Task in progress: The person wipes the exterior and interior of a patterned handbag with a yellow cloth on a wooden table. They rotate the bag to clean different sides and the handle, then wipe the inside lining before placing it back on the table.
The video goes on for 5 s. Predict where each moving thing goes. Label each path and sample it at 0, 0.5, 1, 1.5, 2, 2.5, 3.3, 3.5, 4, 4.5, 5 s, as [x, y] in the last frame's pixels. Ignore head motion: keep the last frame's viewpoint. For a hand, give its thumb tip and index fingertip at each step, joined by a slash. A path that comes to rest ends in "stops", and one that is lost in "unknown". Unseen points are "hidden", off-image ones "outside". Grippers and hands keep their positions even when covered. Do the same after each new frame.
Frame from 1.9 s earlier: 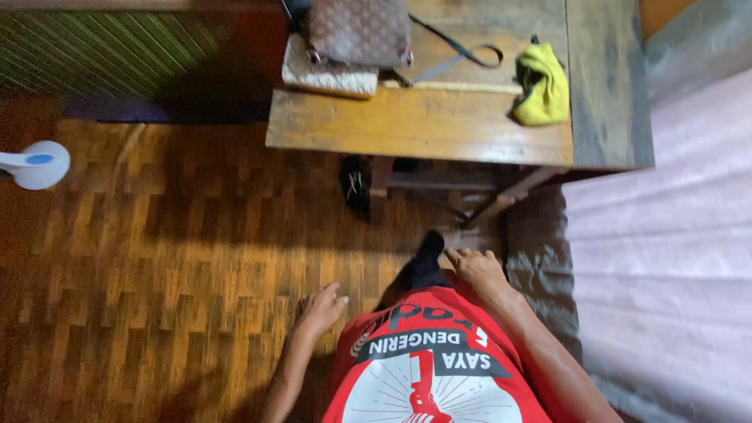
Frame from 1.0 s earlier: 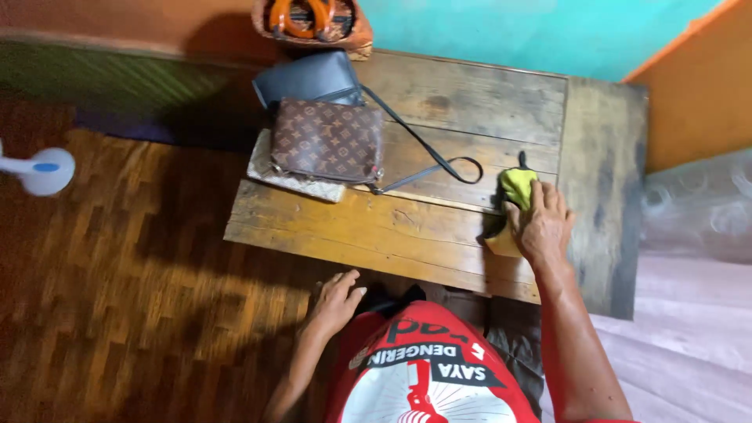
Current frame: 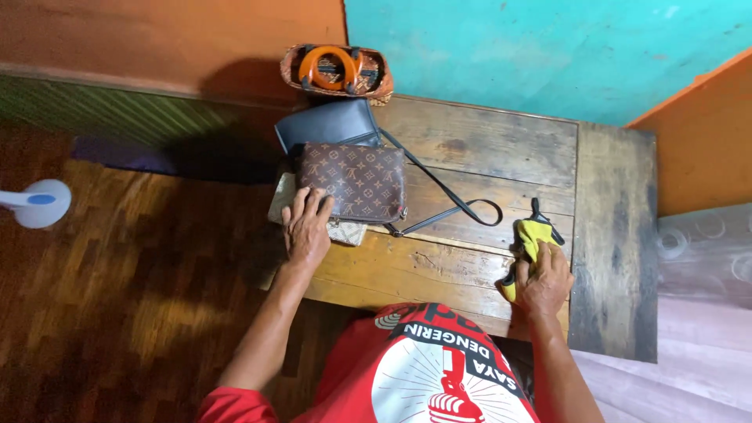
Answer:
orange patterned handbag: [337, 73] [337, 73] [337, 73] [337, 73] [337, 73] [337, 73] [337, 73] [337, 73] [337, 73] [337, 73] [360, 67]
brown monogram bag: [353, 182] [357, 180] [363, 180] [363, 180] [364, 179] [351, 192] [396, 210] [390, 197] [369, 191] [378, 184] [378, 184]
cream patterned wallet: [317, 220] [317, 220] [323, 220] [363, 245] stops
left hand: [318, 223]/[332, 200] [335, 220]/[344, 194] [287, 188]/[265, 175] [335, 256]/[304, 239] [341, 201]/[305, 195] [308, 208]/[303, 211] [353, 206]/[332, 180] [349, 196]/[327, 173] [317, 195]/[292, 183] [332, 111]/[333, 79] [340, 91]/[342, 89]

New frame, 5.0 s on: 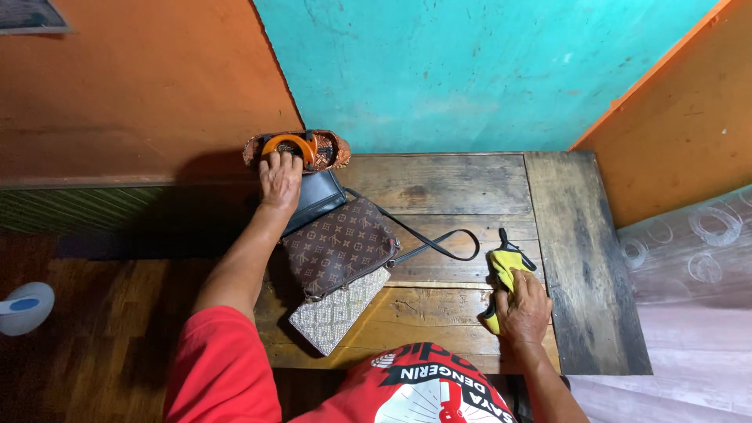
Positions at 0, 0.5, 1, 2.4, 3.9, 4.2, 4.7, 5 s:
yellow cloth: [505, 276] [506, 277] [506, 273] [452, 285] [424, 291] [456, 259] [424, 282] [482, 251]
orange patterned handbag: [298, 152] [346, 127] [444, 270] [468, 281] [457, 291] [453, 298] [469, 295] [454, 292]
cream patterned wallet: [338, 308] [338, 308] [338, 308] [339, 316] [298, 290] stops
left hand: [295, 165]/[296, 163] [333, 156]/[316, 158] [429, 270]/[398, 260] [402, 305]/[394, 287] [410, 356]/[399, 312] [419, 349]/[408, 312] [405, 332]/[410, 316] [406, 327]/[410, 317]
right hand: [504, 291]/[512, 270] [503, 292]/[511, 271] [502, 290]/[512, 269] [453, 314]/[449, 281] [425, 319]/[425, 293] [452, 298]/[454, 267] [435, 308]/[431, 285] [484, 283]/[486, 266]

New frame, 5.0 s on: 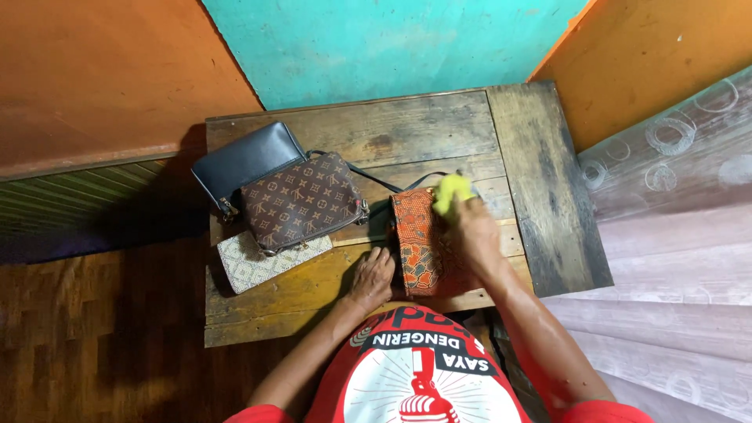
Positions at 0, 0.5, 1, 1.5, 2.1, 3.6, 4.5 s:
yellow cloth: [452, 194] [428, 225] [424, 262] [418, 277] [504, 240] [434, 234] [422, 206]
orange patterned handbag: [429, 240] [441, 235] [440, 227] stops
right hand: [458, 226]/[457, 208] [442, 259]/[439, 232] [435, 287]/[427, 266] [437, 303]/[426, 281] [498, 263]/[495, 247] [447, 257]/[437, 236] [439, 218]/[429, 201]

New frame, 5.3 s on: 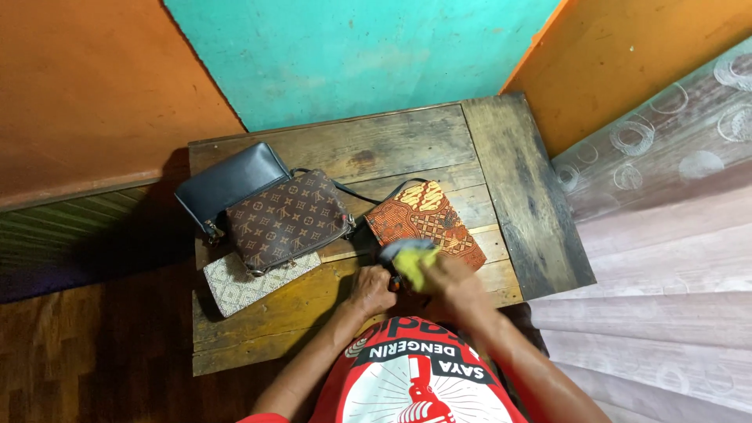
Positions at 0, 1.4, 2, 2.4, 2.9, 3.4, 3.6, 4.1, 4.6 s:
yellow cloth: [411, 261] [451, 232] [453, 226] [439, 258] [423, 218] [433, 220] [431, 217] [423, 216] [435, 224]
orange patterned handbag: [425, 228] [436, 255] [419, 241] [418, 233] [427, 247] [429, 251] [431, 249] [426, 250] [432, 251]
left hand: [391, 294]/[386, 289] [417, 306]/[400, 282] [408, 313]/[389, 304] [398, 290]/[376, 284] [364, 286]/[358, 286] [368, 277]/[356, 248] [386, 284]/[374, 258] [398, 286]/[384, 283] [382, 280]/[367, 280]
right hand: [435, 280]/[425, 261] [467, 264]/[455, 248] [463, 259]/[461, 228] [450, 288]/[450, 258] [440, 249]/[430, 215] [443, 246]/[443, 213] [440, 244]/[440, 211] [426, 237]/[430, 207] [443, 247]/[445, 218]

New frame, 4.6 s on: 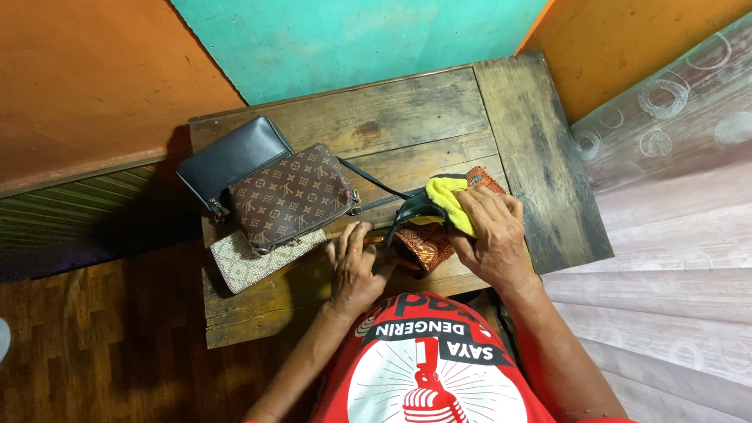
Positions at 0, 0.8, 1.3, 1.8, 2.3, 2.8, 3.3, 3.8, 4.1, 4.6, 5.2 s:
yellow cloth: [443, 201] [445, 202] [448, 205] [430, 228] [417, 254] [415, 254] [420, 253] [414, 225] [410, 230] [447, 265] [467, 241]
orange patterned handbag: [441, 229] [441, 232] [436, 236] [445, 238] [462, 228] [457, 232] [446, 240] [453, 239] [453, 242] [446, 242] [444, 216]
left hand: [390, 258]/[374, 259] [404, 265]/[386, 264] [394, 268]/[372, 234] [414, 284]/[399, 273] [415, 282]/[403, 264] [418, 281]/[406, 277] [398, 273]/[396, 275] [403, 269]/[398, 270] [400, 271]/[396, 272] [402, 264]/[397, 267] [401, 235]/[392, 240]
right hand: [451, 225]/[453, 195] [443, 223]/[455, 195] [449, 226]/[457, 199] [451, 250]/[449, 226] [441, 274]/[430, 250] [441, 268]/[430, 252] [428, 263]/[426, 253] [427, 241]/[416, 224] [431, 248]/[418, 236] [464, 295]/[457, 264] [480, 265]/[474, 245]

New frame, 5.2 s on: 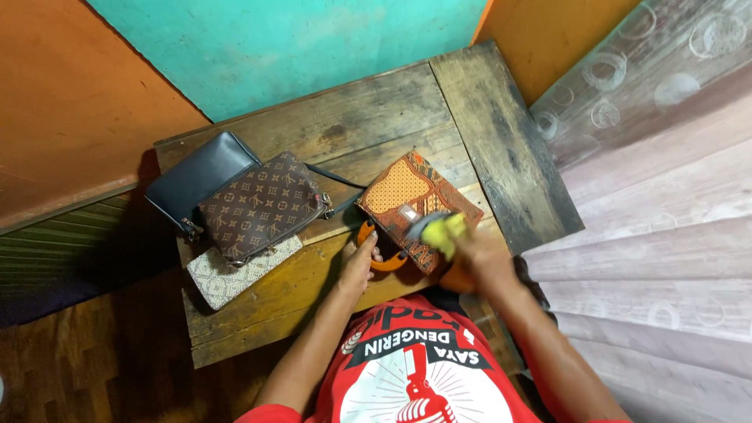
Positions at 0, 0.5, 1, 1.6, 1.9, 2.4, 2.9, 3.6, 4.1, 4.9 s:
yellow cloth: [441, 233] [449, 224] [445, 279] [448, 275] [469, 211] [430, 200] [417, 180] [378, 215] [371, 214] [392, 160]
left hand: [376, 234]/[370, 240] [375, 238]/[372, 244] [372, 237]/[370, 244] [372, 239]/[369, 246] [373, 239]/[370, 245] [374, 239]/[373, 244] [375, 245]/[375, 247] [375, 253]/[377, 255] [377, 255]/[375, 257] [376, 250]/[375, 250]
right hand: [456, 254]/[447, 236] [461, 248]/[458, 224] [449, 268]/[458, 268] [449, 264]/[456, 267] [463, 231]/[470, 225] [443, 224]/[438, 202] [434, 200]/[423, 190] [369, 239]/[360, 225] [376, 237]/[355, 223] [397, 162]/[390, 150]

